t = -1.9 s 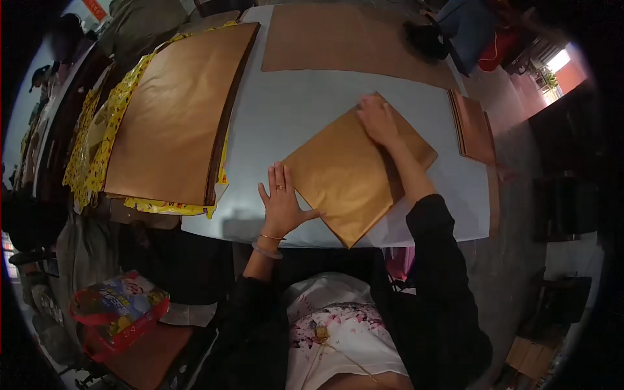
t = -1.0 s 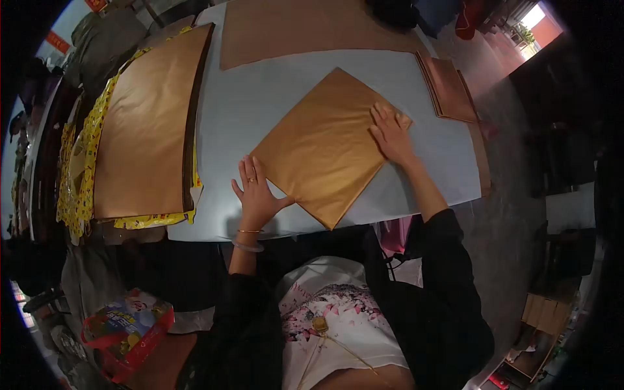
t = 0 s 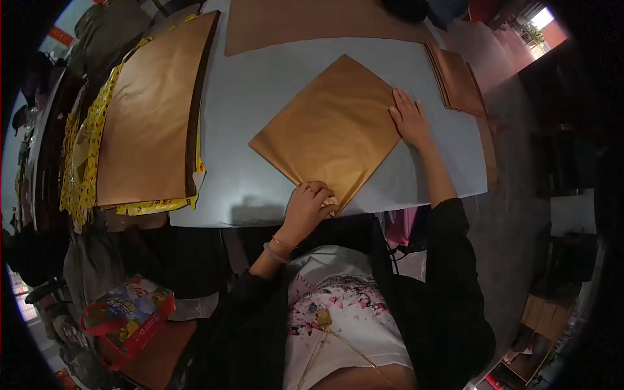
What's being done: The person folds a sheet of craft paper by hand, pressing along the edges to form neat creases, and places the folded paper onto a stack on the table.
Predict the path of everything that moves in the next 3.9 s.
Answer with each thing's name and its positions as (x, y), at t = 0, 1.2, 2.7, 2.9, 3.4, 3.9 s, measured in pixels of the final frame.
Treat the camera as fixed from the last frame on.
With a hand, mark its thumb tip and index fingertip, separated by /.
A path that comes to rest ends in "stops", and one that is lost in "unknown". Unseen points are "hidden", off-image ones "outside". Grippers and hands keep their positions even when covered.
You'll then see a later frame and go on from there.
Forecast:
gold craft paper sheet: (333, 135) (336, 125) (338, 124) stops
left hand: (335, 210)/(330, 195) (335, 199)/(302, 151) stops

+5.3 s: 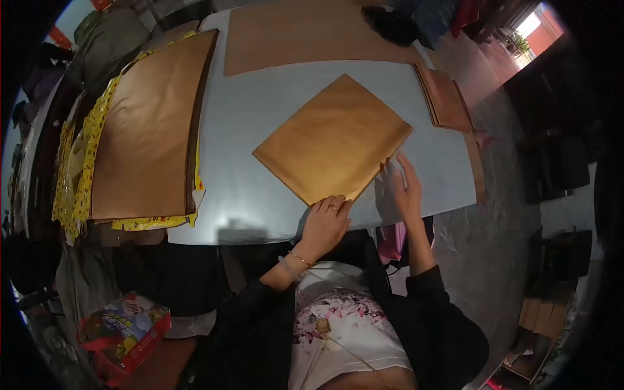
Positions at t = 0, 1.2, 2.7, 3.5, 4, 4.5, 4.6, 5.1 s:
gold craft paper sheet: (333, 144) (341, 175) (338, 158) stops
left hand: (346, 225)/(349, 202) (329, 217)/(335, 195) (288, 181)/(283, 173) (290, 183)/(292, 172) (290, 184)/(289, 173) (291, 185)/(288, 175) (290, 186)/(286, 173) (293, 186)/(291, 180)
right hand: (396, 171)/(398, 154) (371, 217)/(355, 201) (384, 161)/(383, 155) (385, 162)/(384, 153) stops

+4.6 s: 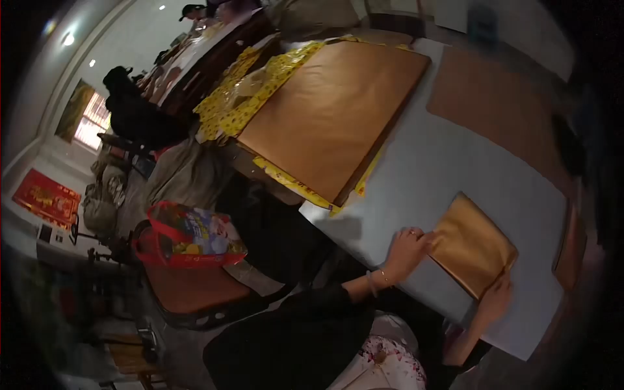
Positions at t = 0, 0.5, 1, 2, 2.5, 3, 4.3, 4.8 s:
left hand: (428, 244)/(433, 232) (430, 246)/(432, 240) (429, 250)/(443, 240) (438, 259)/(449, 238) (433, 250)/(443, 230) (433, 250)/(444, 230) (502, 262)/(505, 241) (478, 224)/(476, 203)
right hand: (503, 278)/(508, 265) (503, 277)/(509, 267) (504, 276)/(510, 267) (500, 277)/(507, 270) (504, 275)/(511, 267) (503, 260)/(513, 248) stops

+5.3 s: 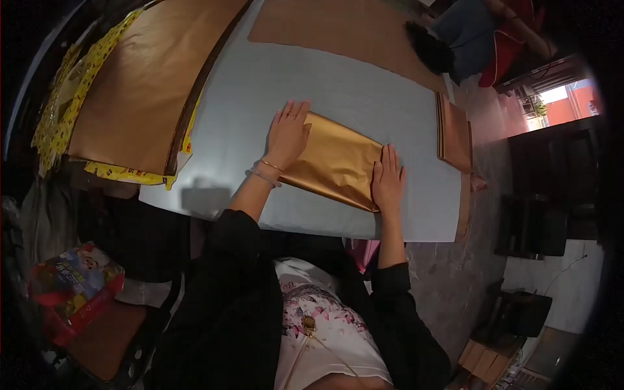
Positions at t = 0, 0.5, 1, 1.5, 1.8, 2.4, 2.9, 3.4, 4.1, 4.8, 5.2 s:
gold craft paper sheet: (330, 161) (331, 160) (331, 160) (333, 160) (331, 160) (332, 160) (337, 161) (337, 161) (337, 161) (338, 163) (343, 165)
left hand: (308, 125)/(305, 104) (311, 122)/(313, 104) (310, 121)/(314, 106) (318, 114)/(313, 108) (316, 116)/(310, 110) (315, 116)/(309, 110) (320, 128)/(322, 119) (341, 148)/(325, 119) (341, 148)/(325, 119) (340, 149)/(328, 120) (340, 150)/(330, 121)

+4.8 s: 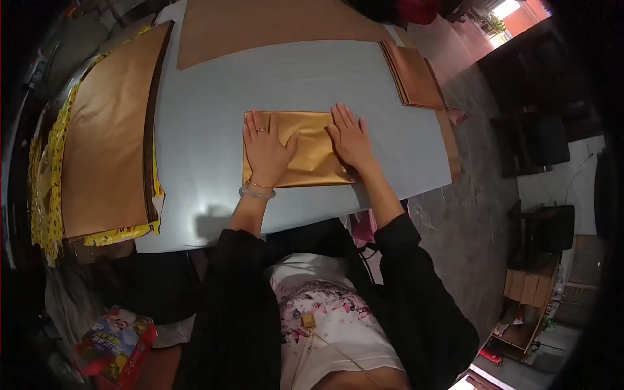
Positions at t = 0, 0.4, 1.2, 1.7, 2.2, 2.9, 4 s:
gold craft paper sheet: (300, 148) (305, 148) (307, 147) (306, 147) (313, 147) (300, 148) (299, 148)
left hand: (296, 134)/(274, 112) (296, 136)/(276, 112) (298, 134)/(275, 111) (301, 134)/(275, 110) (297, 135)/(275, 111) (296, 136)/(275, 111) (280, 128)/(260, 110)
right hand: (329, 126)/(334, 109) (379, 162)/(373, 163) (358, 176)/(357, 187) (353, 178)/(365, 182) (317, 156)/(323, 137) (339, 155)/(351, 136) (333, 135)/(347, 116)

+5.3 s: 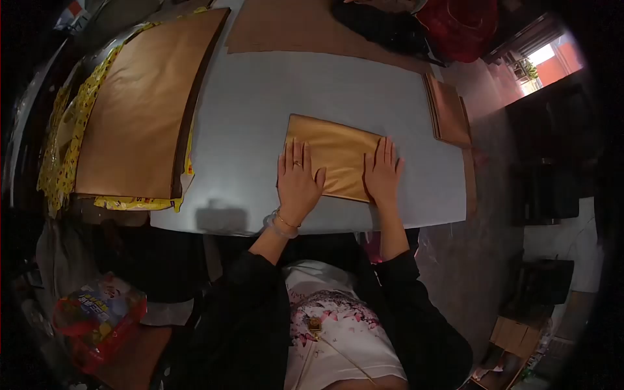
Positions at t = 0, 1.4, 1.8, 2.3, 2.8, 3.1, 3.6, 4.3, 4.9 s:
left hand: (323, 168)/(306, 144) (317, 164)/(307, 132) (344, 186)/(338, 157) (346, 211)/(345, 183) (340, 214)/(341, 185) (314, 176)/(303, 149) stops
right hand: (368, 154)/(384, 139) (366, 190)/(376, 172) (352, 215)/(359, 197) (365, 217)/(367, 202) (365, 220)/(366, 210) (374, 179)/(383, 170) (364, 165)/(371, 164) (364, 162)/(368, 160) (303, 145)/(295, 130)

